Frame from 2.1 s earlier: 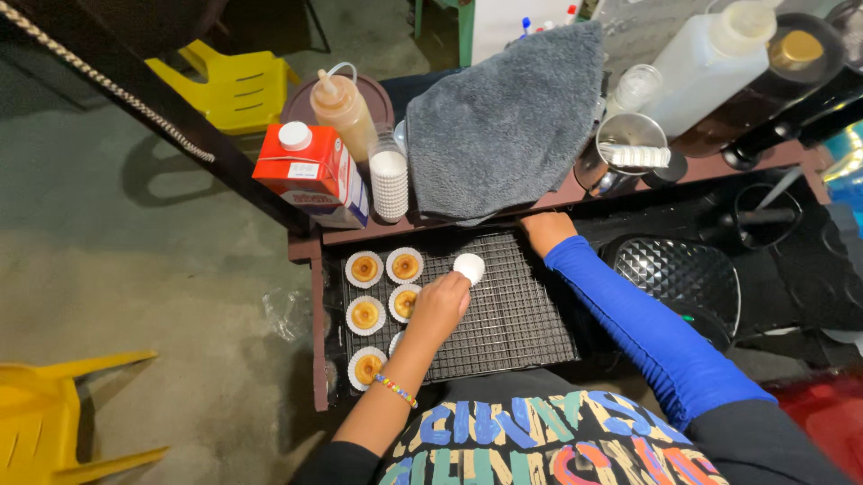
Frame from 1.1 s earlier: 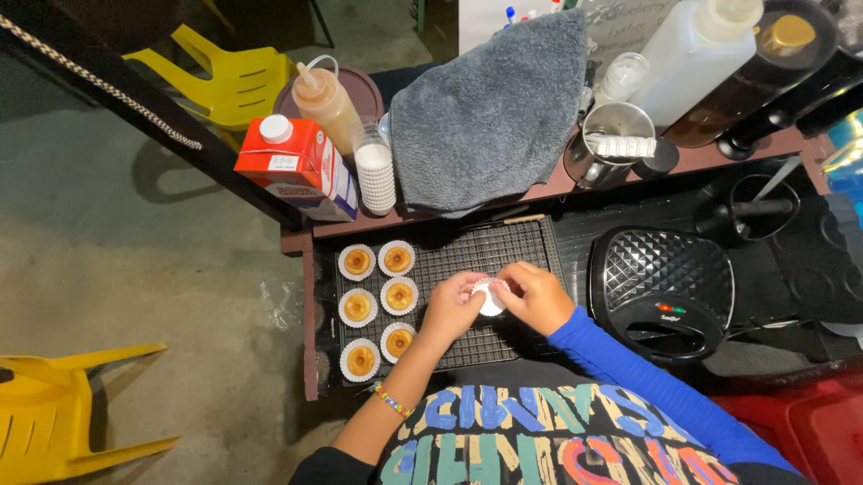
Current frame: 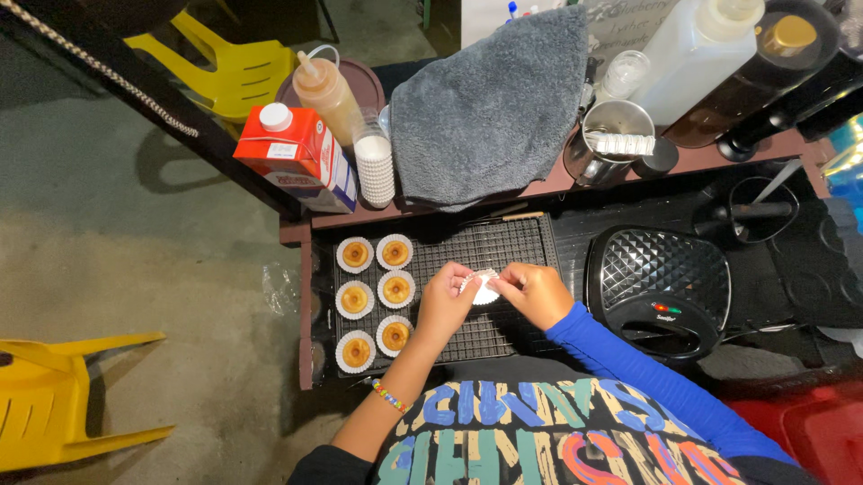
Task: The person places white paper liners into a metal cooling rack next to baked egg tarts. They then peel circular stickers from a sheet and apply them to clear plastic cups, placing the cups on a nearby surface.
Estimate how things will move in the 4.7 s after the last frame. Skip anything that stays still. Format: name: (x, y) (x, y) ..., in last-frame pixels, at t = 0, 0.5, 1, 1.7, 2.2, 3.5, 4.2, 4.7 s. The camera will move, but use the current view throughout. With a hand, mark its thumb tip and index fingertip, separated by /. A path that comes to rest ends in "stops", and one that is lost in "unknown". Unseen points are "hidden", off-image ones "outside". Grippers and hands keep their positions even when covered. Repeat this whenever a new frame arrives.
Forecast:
white paper liner: (483, 287) (461, 288) (415, 295) (453, 283) (405, 284) (431, 285) (492, 281) (489, 289)
left hand: (478, 282)/(472, 278) (448, 290)/(443, 285) (418, 295)/(412, 287) (459, 282)/(451, 275) (404, 282)/(399, 278) (431, 282)/(431, 284) (478, 284)/(478, 281) (441, 294)/(438, 282)
right hand: (492, 284)/(504, 283) (484, 274)/(487, 278) (459, 248)/(470, 235) (471, 273)/(479, 278) (465, 292)/(480, 298) (504, 236)/(515, 243) (504, 279)/(515, 285) (495, 286)/(514, 289)

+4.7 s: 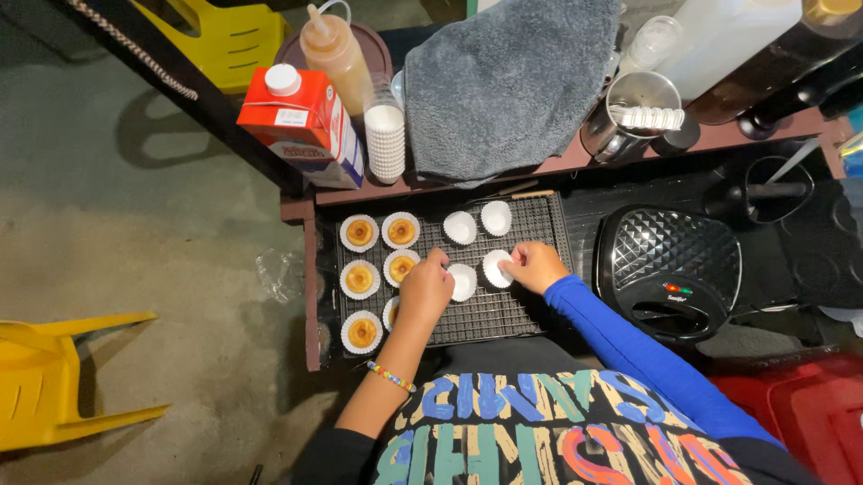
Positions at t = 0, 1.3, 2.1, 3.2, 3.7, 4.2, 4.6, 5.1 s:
sleeved stack of paper liners: (384, 140) (384, 140) hidden (388, 147) (404, 177) (515, 291) (530, 307) (538, 307)
left hand: (448, 273)/(445, 261) (586, 353)/(567, 347) outside (409, 168)/(352, 126) (420, 197)/(383, 168) (496, 313)/(514, 261) (541, 337)/(547, 278) (544, 332)/(556, 278)
right hand: (502, 266)/(520, 269) (633, 368)/(624, 364) outside (546, 322)/(536, 306) (543, 298)/(538, 277) (557, 299)/(537, 291) (553, 319)/(547, 311) (556, 323)/(549, 315)

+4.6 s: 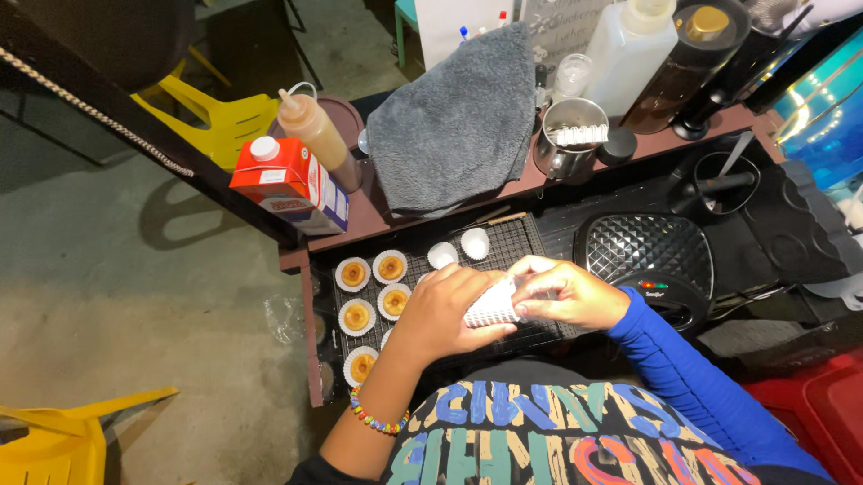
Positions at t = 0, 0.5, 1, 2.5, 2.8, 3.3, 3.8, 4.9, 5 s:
sleeved stack of paper liners: (491, 304) (498, 303) (496, 307) (489, 307) (489, 307) (488, 306) (488, 303) (420, 285) (425, 289)
left hand: (506, 331)/(501, 276) (509, 327)/(510, 275) (507, 334)/(507, 279) (505, 334)/(505, 281) (506, 335)/(507, 285) (503, 331)/(504, 281) (504, 328)/(499, 281) (439, 298)/(423, 265) (447, 304)/(430, 267)
right hand: (522, 317)/(516, 311) (525, 321)/(519, 315) (523, 321)/(516, 318) (517, 324)/(509, 317) (517, 328)/(509, 321) (514, 315)/(507, 310) (518, 315)/(513, 303) (504, 310)/(510, 290) (507, 294)/(510, 279)

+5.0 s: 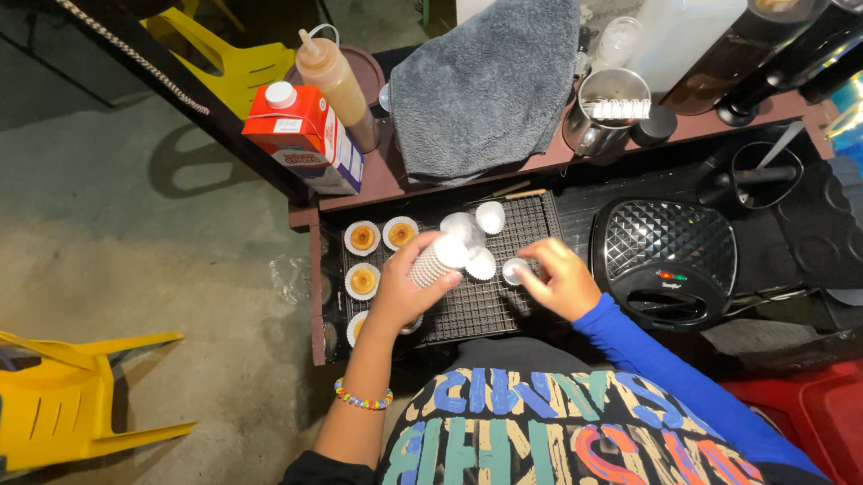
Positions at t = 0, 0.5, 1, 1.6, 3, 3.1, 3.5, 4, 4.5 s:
sleeved stack of paper liners: (437, 261) (493, 291) (493, 291) (492, 284) (458, 284) (453, 285) (454, 297) (397, 290) (377, 291)
white paper liner: hidden hidden hidden hidden (519, 268) (515, 272) (514, 277) (506, 260) (451, 296)
left hand: (457, 278)/(443, 239) (503, 321)/(509, 274) (506, 323)/(513, 275) (505, 314)/(510, 267) (440, 259)/(496, 270) (434, 256)/(491, 270) (440, 278)/(493, 284) (382, 267)/(431, 269) (370, 269)/(402, 266)
right hand: (519, 273)/(523, 258) (519, 312)/(511, 304) (521, 314)/(514, 308) (519, 299)/(512, 293) (542, 267)/(534, 275) (540, 267)/(534, 277) (529, 282)/(509, 277) (515, 270)/(508, 267) (469, 318)/(456, 295)

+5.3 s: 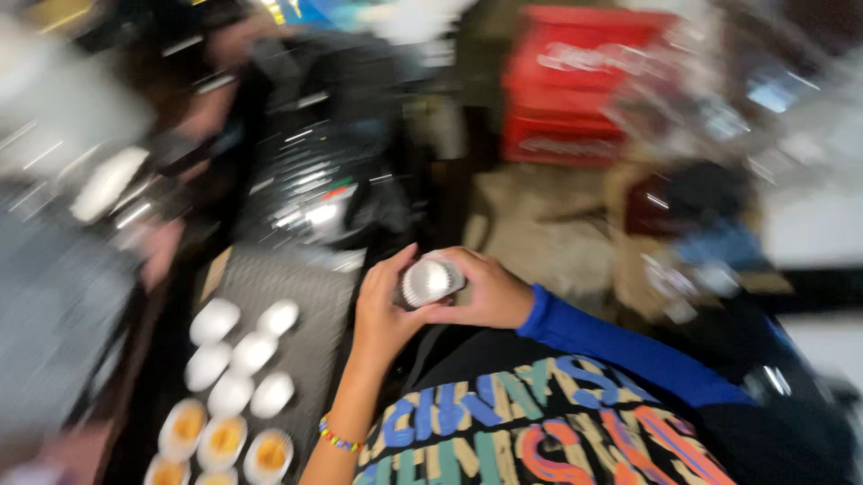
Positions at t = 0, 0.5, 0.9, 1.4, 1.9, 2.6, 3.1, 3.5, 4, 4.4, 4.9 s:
sleeved stack of paper liners: (430, 280) (743, 293) outside (754, 348) stops
white sticker sheet: hidden (385, 194) (385, 194) (385, 194) (385, 194) (385, 194) (383, 188) (415, 234) (577, 247) (620, 240) (650, 287)
round printed sticker: hidden hidden hidden hidden hidden hidden hidden hidden (553, 184) (606, 188) (647, 229)
round printed sticker: hidden hidden hidden hidden hidden hidden hidden hidden (580, 210) (624, 226) (650, 266)
left hand: (445, 300)/(413, 247) (663, 323)/(686, 257) (687, 331)/(711, 281) (669, 311)/(688, 265) (657, 306)/(661, 275) (491, 283)/(486, 288) (395, 190)/(388, 186) (406, 232)/(393, 240) (508, 256)/(517, 236) (593, 268)/(571, 187) (639, 221)/(622, 222)
right hand: (430, 314)/(426, 259) (695, 299)/(725, 273) (825, 356)/outside (733, 361)/(752, 363) (729, 320)/(757, 303) (556, 255)/(558, 226) (536, 322)/(532, 303) (524, 337)/(522, 320) (686, 210)/(612, 209) (658, 266)/(657, 262) (674, 288)/(707, 250)

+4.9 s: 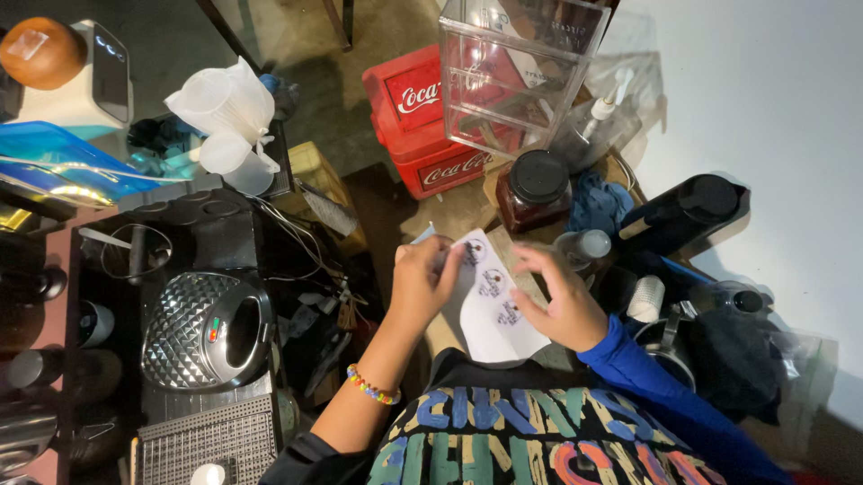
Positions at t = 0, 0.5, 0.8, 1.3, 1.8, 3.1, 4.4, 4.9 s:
white sticker sheet: (492, 303) (495, 325) (486, 323) (463, 320) (448, 334) (438, 353) (462, 336) (416, 342)
round printed sticker: (473, 252) (494, 284) (480, 284) (488, 250) (496, 218) (485, 230) (513, 247) (482, 221)
round printed sticker: (491, 282) (511, 308) (496, 304) (490, 300) (495, 311) hidden (504, 216) (472, 227)
left hand: (462, 249)/(452, 254) (487, 282)/(493, 276) (469, 268)/(477, 274) (447, 253)/(454, 269) (467, 262)/(470, 263) (495, 306)/(492, 296) (487, 298)/(473, 297) (478, 303)/(461, 308)
right hand: (514, 293)/(519, 251) (504, 275)/(500, 259) (494, 277)/(487, 265) (507, 326)/(505, 314) (510, 310)/(508, 232) (517, 291)/(501, 248) (505, 290)/(520, 256) (496, 292)/(484, 239)

